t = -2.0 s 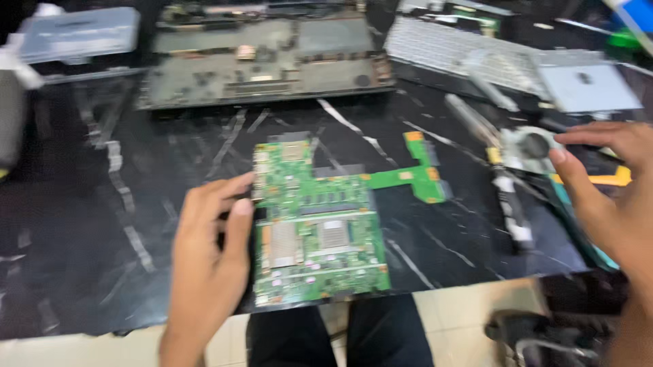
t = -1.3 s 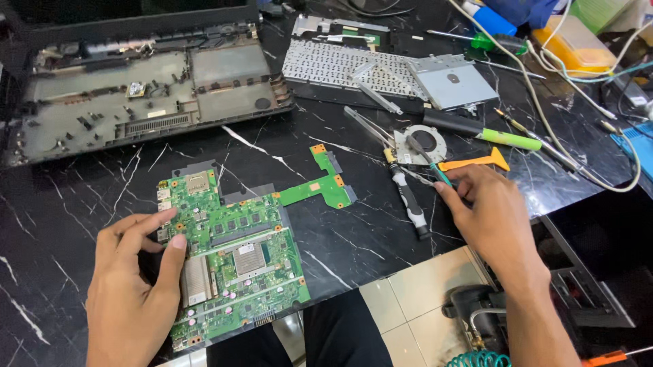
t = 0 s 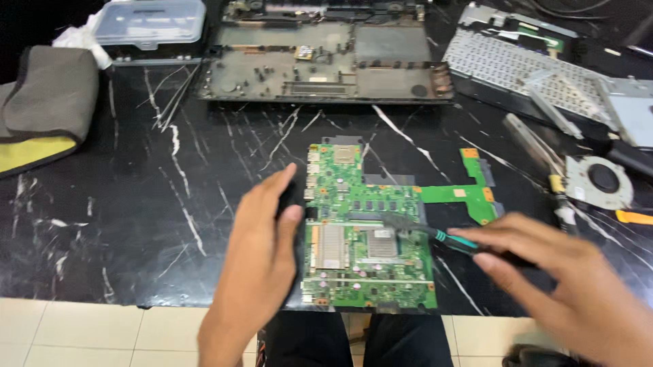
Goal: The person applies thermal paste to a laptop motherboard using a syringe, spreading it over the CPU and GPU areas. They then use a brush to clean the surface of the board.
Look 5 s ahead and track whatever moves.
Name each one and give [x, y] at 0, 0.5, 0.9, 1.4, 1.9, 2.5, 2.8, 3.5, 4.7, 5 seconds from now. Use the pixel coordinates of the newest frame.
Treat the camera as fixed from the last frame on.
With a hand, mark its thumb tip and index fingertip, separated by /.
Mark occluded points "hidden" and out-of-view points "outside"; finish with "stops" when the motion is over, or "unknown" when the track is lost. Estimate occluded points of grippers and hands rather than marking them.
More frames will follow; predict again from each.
teal and gray toothbrush: [465, 244] [408, 152] [423, 135] [407, 145] [431, 138] [525, 246] [499, 255] stops
black and gray screwdriver: [564, 212] [564, 212] [564, 212] [564, 212] [564, 212] [564, 212] [564, 212] [581, 206] [581, 201] [590, 201]
left hand: [294, 210]/[292, 168] [332, 243]/[303, 174] [338, 241]/[309, 176] [337, 241]/[307, 176] [316, 229]/[308, 180] [287, 221]/[303, 177] [293, 222]/[309, 180] [295, 220]/[312, 182] [302, 223]/[317, 184] [306, 224]/[319, 186]
right hand: [482, 265]/[450, 233] [424, 166]/[409, 150] [432, 151]/[424, 137] [419, 166]/[413, 159] [441, 153]/[437, 146] [544, 254]/[534, 230] [508, 268]/[502, 245] [578, 213]/[585, 198] [570, 212]/[604, 210] [584, 212]/[611, 204]

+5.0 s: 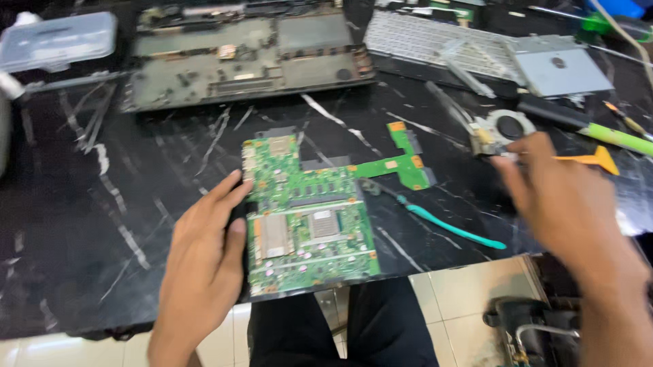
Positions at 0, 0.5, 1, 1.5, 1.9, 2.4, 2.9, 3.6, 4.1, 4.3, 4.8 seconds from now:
black and gray screwdriver: [504, 155] [372, 234] [327, 241] [359, 206] [361, 186] [333, 228] [307, 232] hidden hidden hidden [262, 218]
left hand: [238, 221]/[249, 182] [257, 250]/[263, 236] [252, 251]/[257, 249] [264, 243]/[252, 225] [255, 221]/[264, 183] [234, 233]/[235, 180] [202, 254]/[220, 183] [278, 298]/[240, 194] [280, 289]/[250, 201] [281, 288]/[247, 203] [278, 286]/[257, 206]
right hand: [501, 166]/[523, 155] [375, 250]/[346, 217] [350, 240]/[332, 226] [367, 211]/[396, 178] [359, 180]/[389, 154] [338, 242]/[352, 197] [310, 245]/[310, 203] [228, 256]/[279, 246] [251, 244]/[264, 252] [251, 239]/[224, 248] [260, 243]/[239, 217]

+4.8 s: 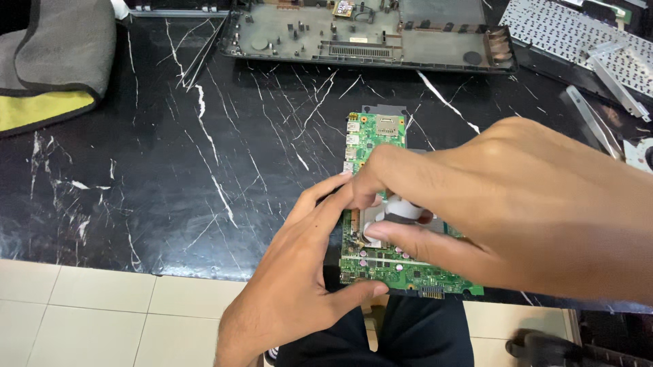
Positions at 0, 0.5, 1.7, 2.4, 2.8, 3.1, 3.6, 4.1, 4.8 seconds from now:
black and gray screwdriver: [396, 212] [432, 204] [400, 240] [394, 217] [390, 204] [393, 202] [403, 212] stops
left hand: [387, 288]/[375, 193] [383, 290]/[363, 169] [385, 288]/[364, 170] [383, 290]/[362, 177] [387, 290]/[364, 173] [390, 288]/[374, 182] [388, 291]/[367, 247] [388, 290]/[374, 244] [388, 292]/[375, 247]
right hand: [388, 240]/[370, 205] [408, 216]/[437, 192] [379, 252]/[435, 235] [363, 247]/[405, 250] [380, 231]/[387, 197] [385, 229]/[386, 189] [394, 237]/[404, 205] [399, 239]/[409, 204] [400, 238]/[409, 201]

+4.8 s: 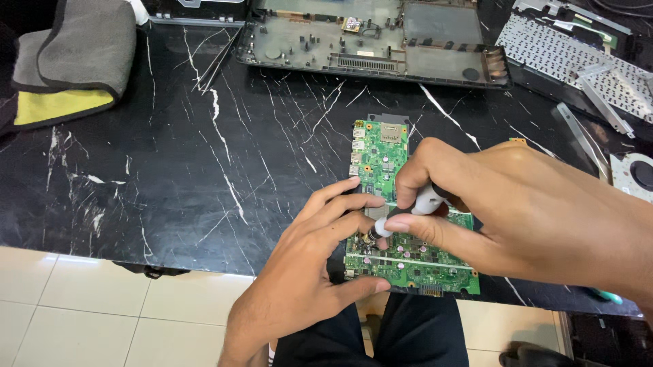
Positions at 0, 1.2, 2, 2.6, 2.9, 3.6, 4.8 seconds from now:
black and gray screwdriver: [410, 208] [394, 222] [388, 220] [383, 223] stops
left hand: [392, 286]/[380, 244] [390, 289]/[375, 200] [388, 294]/[372, 209] [387, 295]/[371, 189] [389, 293]/[374, 180] [387, 295]/[383, 211] [387, 294]/[374, 189]
right hand: [404, 235]/[413, 201] [371, 242]/[394, 240] [431, 254]/[399, 240] [421, 263]/[411, 237] [411, 270]/[394, 236] [361, 231]/[378, 198] [408, 243]/[365, 225]

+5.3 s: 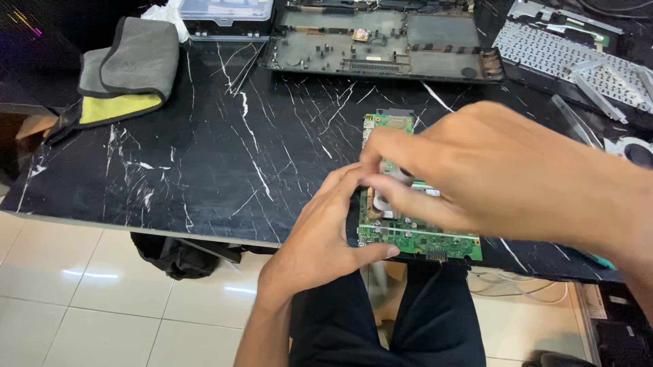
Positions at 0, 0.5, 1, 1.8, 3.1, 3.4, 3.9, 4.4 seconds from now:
black and gray screwdriver: [391, 186] [392, 181] [391, 188] [393, 189] [517, 178] [503, 184] [485, 184] [488, 188]
left hand: [396, 252]/[382, 167] [399, 253]/[382, 166] [395, 255]/[378, 170] [396, 255]/[384, 164] [418, 182]/[419, 175] [400, 175]/[406, 175] [322, 189]/[327, 179] [398, 217]/[390, 171]
right hand: [377, 190]/[384, 175] [369, 195]/[386, 165] [431, 222]/[408, 195] [399, 201]/[373, 188] [553, 164]/[563, 170] [541, 167]/[552, 172] [505, 165]/[530, 167] [498, 168]/[521, 169]

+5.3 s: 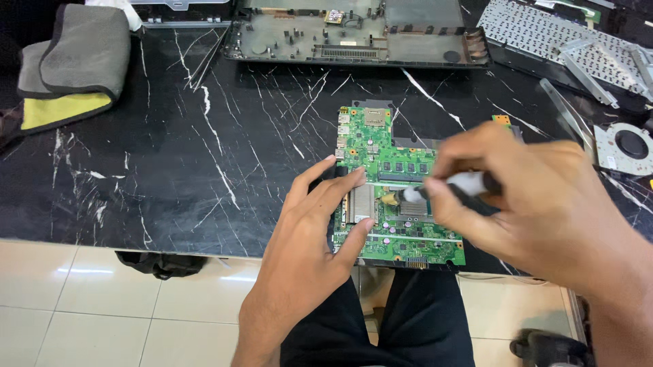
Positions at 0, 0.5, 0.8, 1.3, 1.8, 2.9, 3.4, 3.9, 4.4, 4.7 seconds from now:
black and gray screwdriver: [449, 188] [401, 153] [402, 154] [406, 156] [407, 155] [400, 163] [406, 163] [448, 143] [526, 159] [539, 158]
ribbed metal heatsink plate: [361, 203] [361, 203] [361, 203] [361, 203] [361, 203] [361, 203] [361, 203] [361, 203] [357, 200] [339, 183]
left hand: [369, 222]/[364, 176] [367, 220]/[360, 168] [364, 221]/[333, 147] [365, 223]/[344, 151] [368, 221]/[355, 163] [368, 224]/[363, 165] [371, 225]/[370, 165] [372, 222]/[372, 163] [373, 216]/[374, 164] [350, 203]/[334, 136]
right hand: [433, 187]/[446, 164] [389, 137]/[371, 129] [387, 145]/[381, 130] [382, 162]/[404, 132] [411, 172]/[403, 133] [403, 183]/[387, 133] [448, 190]/[398, 148] [443, 160]/[437, 115] [532, 154]/[555, 128] [561, 144]/[588, 131]

